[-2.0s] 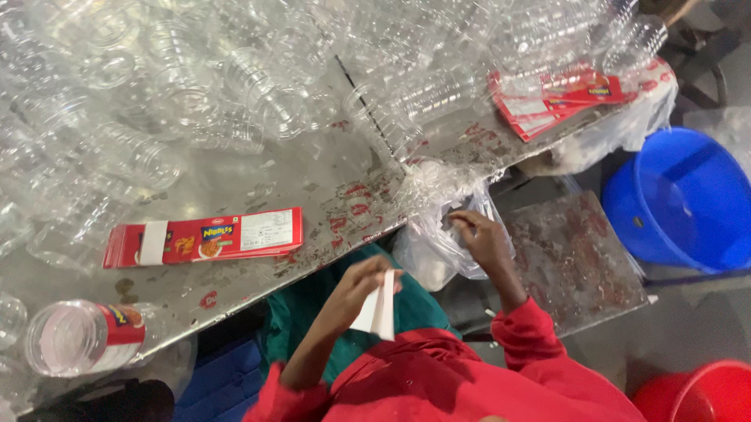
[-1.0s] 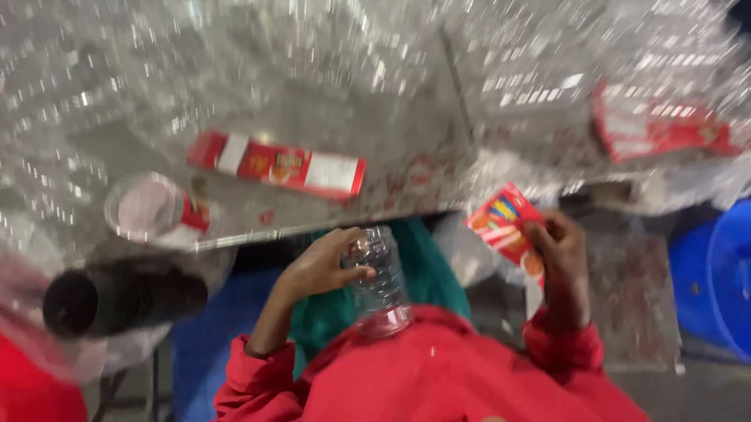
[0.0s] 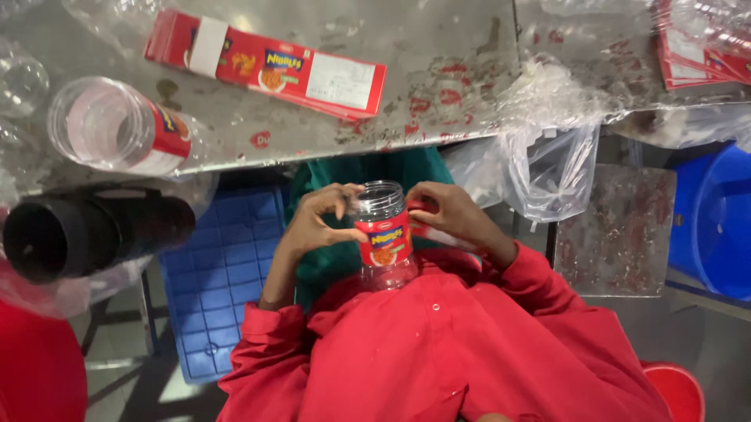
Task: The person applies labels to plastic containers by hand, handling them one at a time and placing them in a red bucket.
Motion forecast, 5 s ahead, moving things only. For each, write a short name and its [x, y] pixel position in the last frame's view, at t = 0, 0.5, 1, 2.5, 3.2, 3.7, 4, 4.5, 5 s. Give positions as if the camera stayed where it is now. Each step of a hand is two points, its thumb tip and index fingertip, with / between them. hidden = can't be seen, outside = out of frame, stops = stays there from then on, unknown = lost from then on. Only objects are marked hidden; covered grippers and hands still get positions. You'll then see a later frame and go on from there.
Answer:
clear plastic jar: [385, 236] [394, 142] [379, 171] outside stops
red Nibbles label: [388, 240] [391, 144] [382, 169] outside stops
red Nibbles label: hidden hidden hidden [476, 146] [371, 197] [388, 193] [366, 172] [369, 208] [363, 214]
left hand: [365, 238]/[337, 224] [367, 165]/[362, 171] [359, 160]/[345, 146] [475, 202]/[483, 194] [365, 192]/[358, 191] [373, 194]/[381, 178] [338, 158]/[341, 154] [397, 204]/[398, 190] [406, 199]/[409, 190]
right hand: [412, 216]/[412, 201] [402, 182]/[411, 160] [417, 162]/[436, 142] [353, 162]/[355, 125] [368, 185]/[361, 174] [437, 148]/[430, 151] [437, 163]/[440, 149] [410, 201]/[411, 194] [413, 203]/[416, 190]

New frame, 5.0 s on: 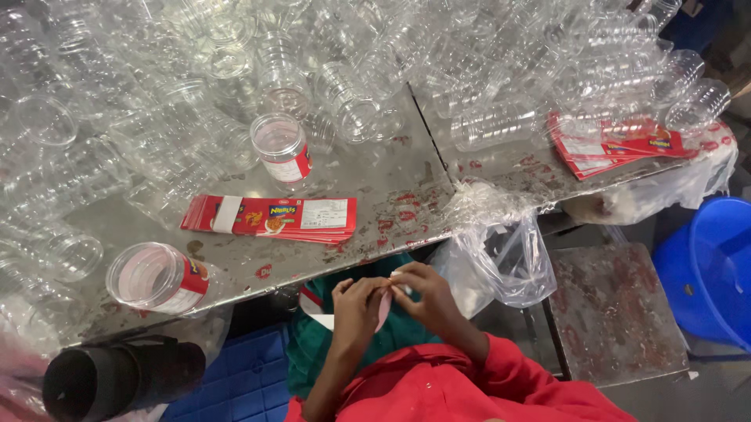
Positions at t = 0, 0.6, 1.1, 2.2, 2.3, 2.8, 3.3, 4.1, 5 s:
clear plastic jar: hidden hidden hidden [362, 326] [360, 325] [365, 323] [372, 296] [360, 272] [370, 165]
red Nibbles label: [352, 309] [357, 288] [441, 230] [450, 292] [443, 311] [391, 325] [362, 293] [364, 273] [370, 183]
left hand: [386, 289]/[387, 282] [369, 279]/[374, 270] [429, 161]/[430, 146] [363, 331]/[338, 301] [360, 324]/[342, 308] [362, 343]/[352, 342] [347, 311]/[344, 290] [354, 266]/[343, 271] [329, 236]/[330, 233]
right hand: [394, 293]/[394, 281] [498, 247]/[504, 234] [450, 243]/[442, 233] [475, 283]/[473, 280] [462, 303]/[457, 298] [416, 313]/[415, 307] [383, 308]/[390, 258] [398, 267]/[410, 254] [390, 289]/[385, 278]

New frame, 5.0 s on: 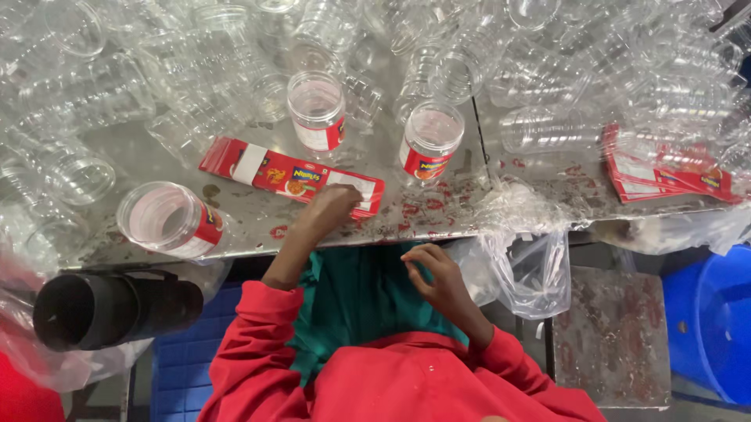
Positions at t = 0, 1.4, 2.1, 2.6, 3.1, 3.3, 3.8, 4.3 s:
red Nibbles label: [299, 176] [395, 291] [309, 250] [375, 282] [369, 282] [360, 276] [376, 265] [381, 283]
left hand: [353, 206]/[354, 203] [393, 274]/[397, 265] [254, 245]/[228, 229] [397, 273]/[395, 270] [402, 268]/[404, 263] [401, 266]/[405, 257] [396, 264]/[403, 254] [423, 279]/[422, 282]
right hand: [411, 269]/[408, 258] [403, 272]/[405, 263] [396, 286]/[393, 275] [409, 269]/[410, 261] [410, 269]/[412, 260] [410, 266]/[412, 255] [429, 248]/[427, 246] [497, 254]/[496, 240]

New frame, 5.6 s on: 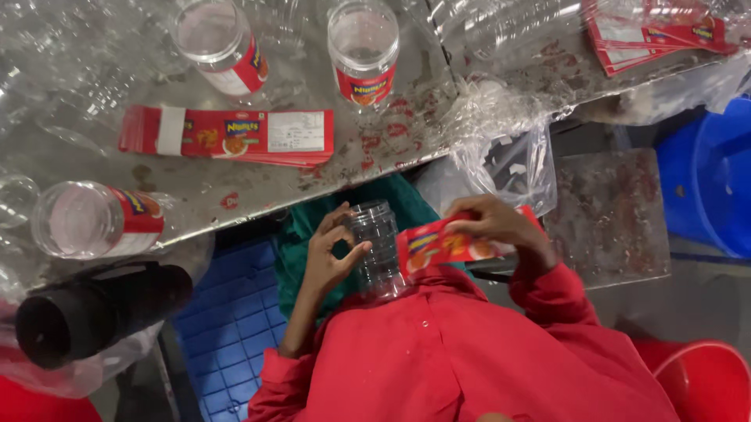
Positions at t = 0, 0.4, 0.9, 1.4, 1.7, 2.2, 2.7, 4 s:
clear jar with red label: [103, 220] [103, 220] [103, 220] [103, 220] [103, 220] [103, 220] [122, 219] hidden
clear plastic jar: [224, 50] [224, 50] [224, 50] [224, 50] [224, 50] [224, 50] [222, 106] hidden
clear plastic jar: [364, 56] [364, 56] [364, 56] [364, 56] [364, 56] [352, 81] [318, 40] hidden
clear plastic jar: [378, 250] [382, 256] [381, 245] [374, 197] [355, 214] [151, 287] [226, 210] hidden
red Nibbles label: [237, 74] [237, 74] [237, 74] [237, 74] [237, 74] [237, 74] [243, 123] hidden
red Nibbles label: [365, 86] [365, 86] [365, 86] [365, 86] [365, 86] [351, 95] [346, 54] hidden
red Nibbles label: [460, 240] [397, 255] [375, 237] [368, 196] [360, 214] [142, 278] hidden hidden
left hand: [368, 246]/[351, 246] [363, 259]/[352, 260] [343, 244]/[336, 215] [348, 223]/[351, 211] [342, 229]/[332, 226] [110, 199]/[38, 191] [187, 188]/[185, 127] [68, 277]/[44, 257]
right hand: [454, 228]/[451, 223] [417, 235]/[420, 225] [393, 238]/[383, 201] [375, 230]/[373, 224] [373, 203]/[382, 183] [344, 67]/[314, 4] [286, 78]/[268, 74] [351, 150]/[348, 143]

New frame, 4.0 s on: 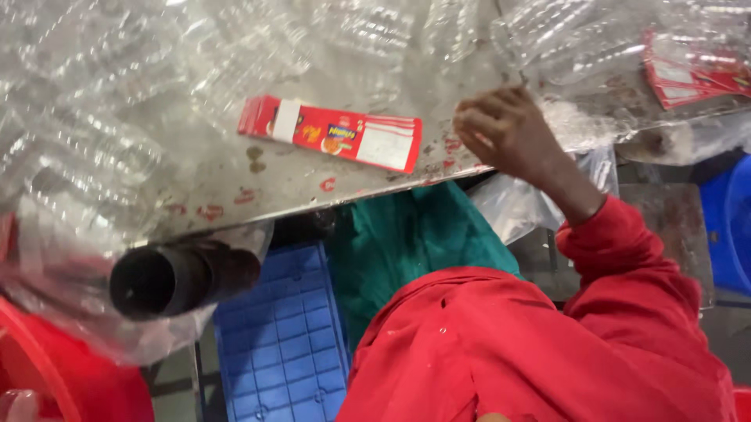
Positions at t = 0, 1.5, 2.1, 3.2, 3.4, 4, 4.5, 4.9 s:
red Nibbles label: hidden [455, 197] [360, 223] [425, 210] [434, 223] [445, 209] [360, 211] [414, 235]
red Nibbles label: hidden [576, 167] [527, 223] [451, 30] stops
left hand: [187, 223]/[170, 202] [439, 198]/[435, 195] [356, 208]/[354, 212] [423, 210]/[416, 209] [435, 219]/[431, 221] [432, 211]/[434, 200] [305, 203]/[298, 191] [451, 220]/[449, 216]
right hand: [461, 133]/[462, 126] [469, 179]/[459, 171] [521, 238]/[508, 273] [475, 134]/[475, 126] [442, 211]/[436, 206] [477, 183]/[476, 182] [435, 243]/[430, 231] [465, 224]/[462, 216]

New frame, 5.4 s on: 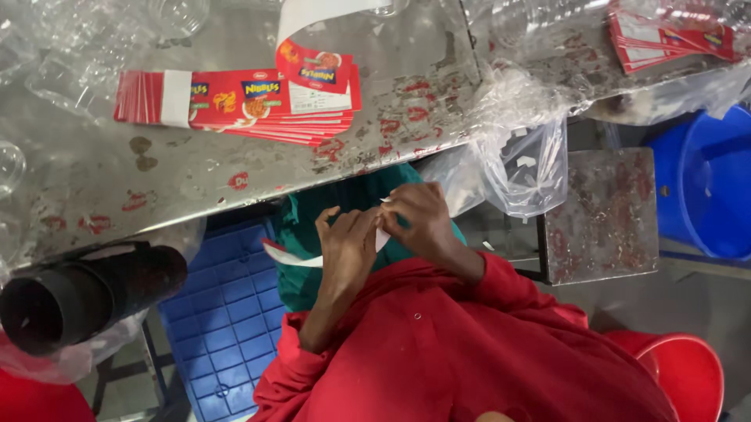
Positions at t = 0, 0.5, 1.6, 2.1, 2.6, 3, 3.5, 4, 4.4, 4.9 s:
clear plastic jar: hidden hidden outside [379, 257] [383, 255] [394, 247] [382, 186] [367, 204] [394, 165] [437, 57]
red Nibbles label: [329, 252] [346, 221] [486, 189] [469, 227] [402, 256] [388, 240] [380, 185] [376, 203] [405, 189] [427, 83]
red Nibbles label: [311, 35] [311, 35] [311, 35] [311, 35] [311, 35] [311, 35] [311, 35] [311, 35] [311, 35] [265, 88]
left hand: [378, 222]/[382, 212] [370, 209]/[375, 201] outside [365, 251]/[346, 215] [367, 261]/[355, 259] [358, 250]/[341, 223] [361, 216]/[357, 213] [357, 220]/[347, 220] [346, 176]/[334, 156] [351, 136]/[356, 121]
right hand: [387, 214]/[389, 208] [509, 163]/[509, 153] [509, 183]/[503, 181] [484, 205]/[480, 203] [424, 236]/[424, 229] [396, 235]/[391, 199] [391, 221]/[387, 215] [394, 204]/[396, 182] [389, 215]/[399, 141] [411, 158]/[446, 129]

